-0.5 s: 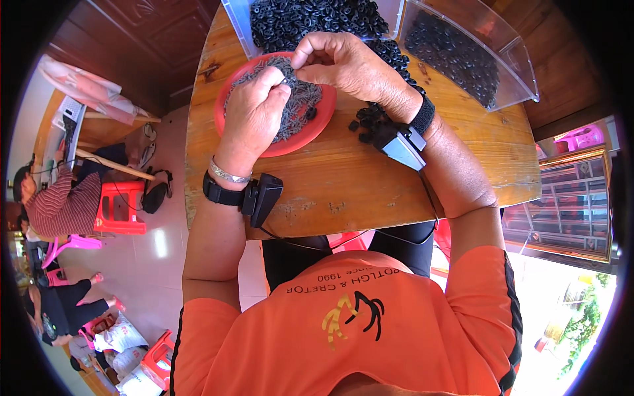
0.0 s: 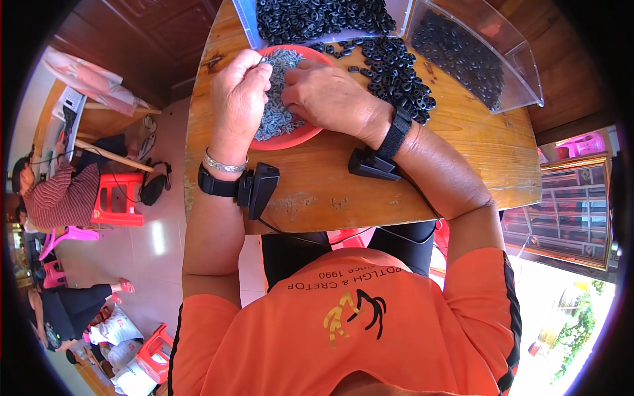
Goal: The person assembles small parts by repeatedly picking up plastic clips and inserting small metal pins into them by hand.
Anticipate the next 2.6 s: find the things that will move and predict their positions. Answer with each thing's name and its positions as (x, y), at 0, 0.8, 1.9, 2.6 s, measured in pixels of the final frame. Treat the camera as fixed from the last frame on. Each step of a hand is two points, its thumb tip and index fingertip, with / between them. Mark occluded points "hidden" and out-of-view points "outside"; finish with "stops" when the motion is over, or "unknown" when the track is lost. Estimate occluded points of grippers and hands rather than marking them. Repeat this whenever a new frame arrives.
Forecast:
small black plastic clip: (265, 59) hidden hidden (289, 73)
small metal pin: hidden hidden (287, 85) (298, 70)
right hand: (297, 108)/(295, 103) (298, 106)/(296, 101) (296, 88)/(293, 86) (307, 68)/(308, 67)

